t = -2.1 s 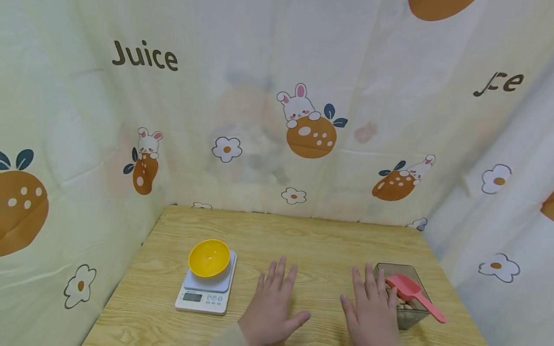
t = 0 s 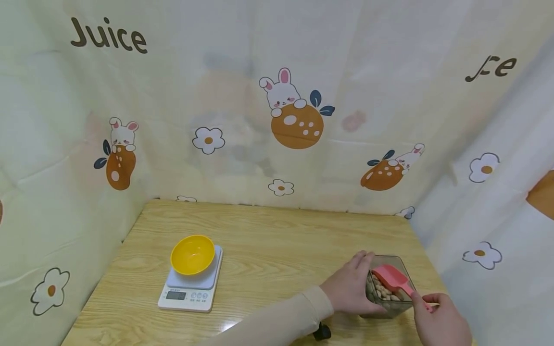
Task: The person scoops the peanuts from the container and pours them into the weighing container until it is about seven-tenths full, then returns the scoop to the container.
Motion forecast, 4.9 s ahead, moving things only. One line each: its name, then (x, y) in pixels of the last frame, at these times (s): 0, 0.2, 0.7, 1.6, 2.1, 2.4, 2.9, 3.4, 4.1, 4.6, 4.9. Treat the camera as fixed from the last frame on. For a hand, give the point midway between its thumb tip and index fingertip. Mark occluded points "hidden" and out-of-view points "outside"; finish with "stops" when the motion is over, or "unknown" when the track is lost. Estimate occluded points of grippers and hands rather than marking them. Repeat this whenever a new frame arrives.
pink plastic scoop: (400, 284) (399, 282) (396, 279) (369, 272) (369, 276) (363, 280) (360, 278) stops
translucent gray peanut container: (385, 286) (385, 287) (382, 287) (355, 288) (350, 290) stops
left hand: (387, 275) (388, 274) (382, 275) (354, 276) (349, 277) stops
right hand: (425, 293) (423, 291) (421, 280) (392, 266) (385, 273) (375, 274) (380, 266) (372, 270) (382, 267) (381, 264) (375, 267)

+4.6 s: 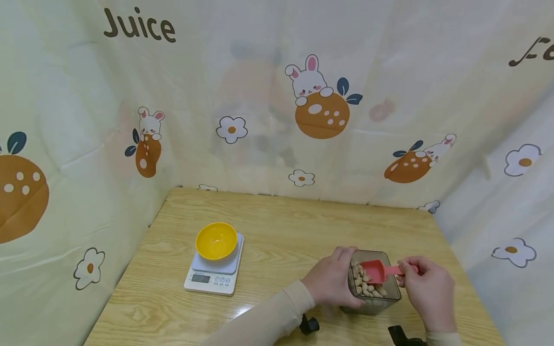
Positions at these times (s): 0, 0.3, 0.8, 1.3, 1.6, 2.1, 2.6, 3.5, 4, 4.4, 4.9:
pink plastic scoop: (382, 271) (381, 273) (381, 274) (380, 275) (376, 275) (379, 275) (368, 271) (382, 269) (391, 270) (393, 268) (379, 260)
scoopful of peanuts: hidden hidden hidden hidden hidden (366, 275) (359, 272) (366, 265) (374, 265) (375, 263) (361, 256)
left hand: (369, 271) (369, 271) (368, 270) (367, 270) (368, 271) (368, 271) (368, 270) (369, 270) (369, 271) (368, 269) (346, 260)
right hand: (405, 259) (400, 261) (409, 263) (402, 263) (399, 264) (406, 264) (390, 258) (414, 265) (424, 268) (425, 265) (411, 254)

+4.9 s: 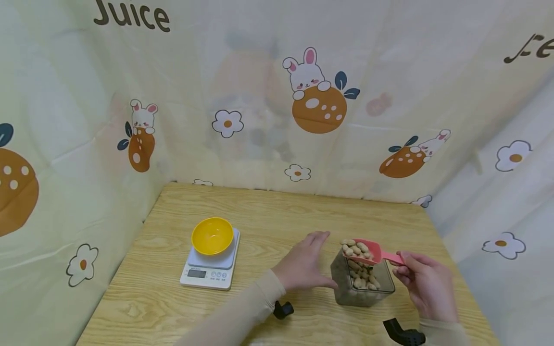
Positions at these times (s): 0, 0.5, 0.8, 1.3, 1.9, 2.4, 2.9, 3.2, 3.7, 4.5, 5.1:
pink plastic scoop: (374, 254) (349, 243) (338, 240) (314, 234) (279, 227) (254, 226) (242, 224) (239, 224) (236, 223) (241, 229) (267, 224)
scoopful of peanuts: (357, 250) (333, 240) (321, 237) (299, 233) (265, 228) (239, 228) (226, 232) (220, 235) (214, 242) stops
left hand: (342, 254) (316, 242) (298, 238) (263, 229) (223, 231) (220, 236) (221, 236) (220, 236) (220, 236) (224, 235) (247, 233)
right hand: (405, 248) (381, 236) (368, 233) (344, 226) (309, 217) (283, 215) (268, 211) (262, 211) (255, 213) (267, 216) (299, 216)

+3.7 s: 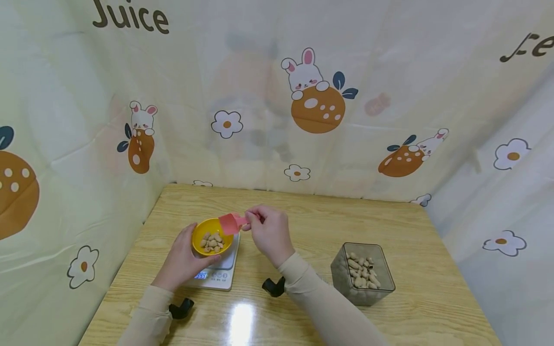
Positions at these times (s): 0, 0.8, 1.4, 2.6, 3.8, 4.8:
pink plastic scoop: (236, 223) (241, 230) (267, 224) (385, 259) (386, 264) (375, 263)
left hand: (220, 237) (224, 236) (247, 233) (353, 255) (366, 260) (365, 260)
right hand: (255, 213) (267, 216) (299, 215) (416, 254) (402, 259) (399, 252)

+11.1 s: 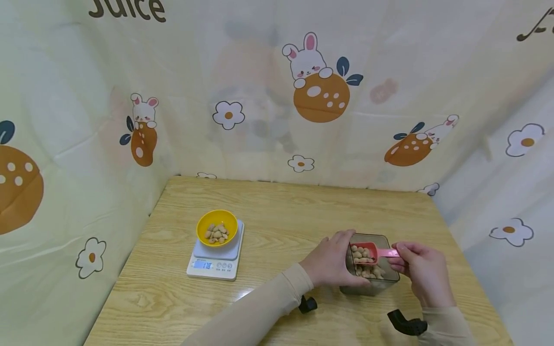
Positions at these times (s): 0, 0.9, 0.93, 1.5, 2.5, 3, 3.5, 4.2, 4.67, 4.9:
pink plastic scoop: (374, 253) (388, 250) (388, 251) (383, 244) (313, 222) (282, 218) (257, 215) (241, 211) (240, 208) (242, 212)
scoopful of peanuts: (362, 254) (374, 248) (374, 248) (369, 241) (301, 222) (271, 219) (247, 219) (226, 224) (221, 230) (221, 230)
right hand: (398, 242) (416, 245) (417, 245) (413, 236) (343, 213) (311, 207) (284, 202) (260, 199) (258, 200) (266, 201)

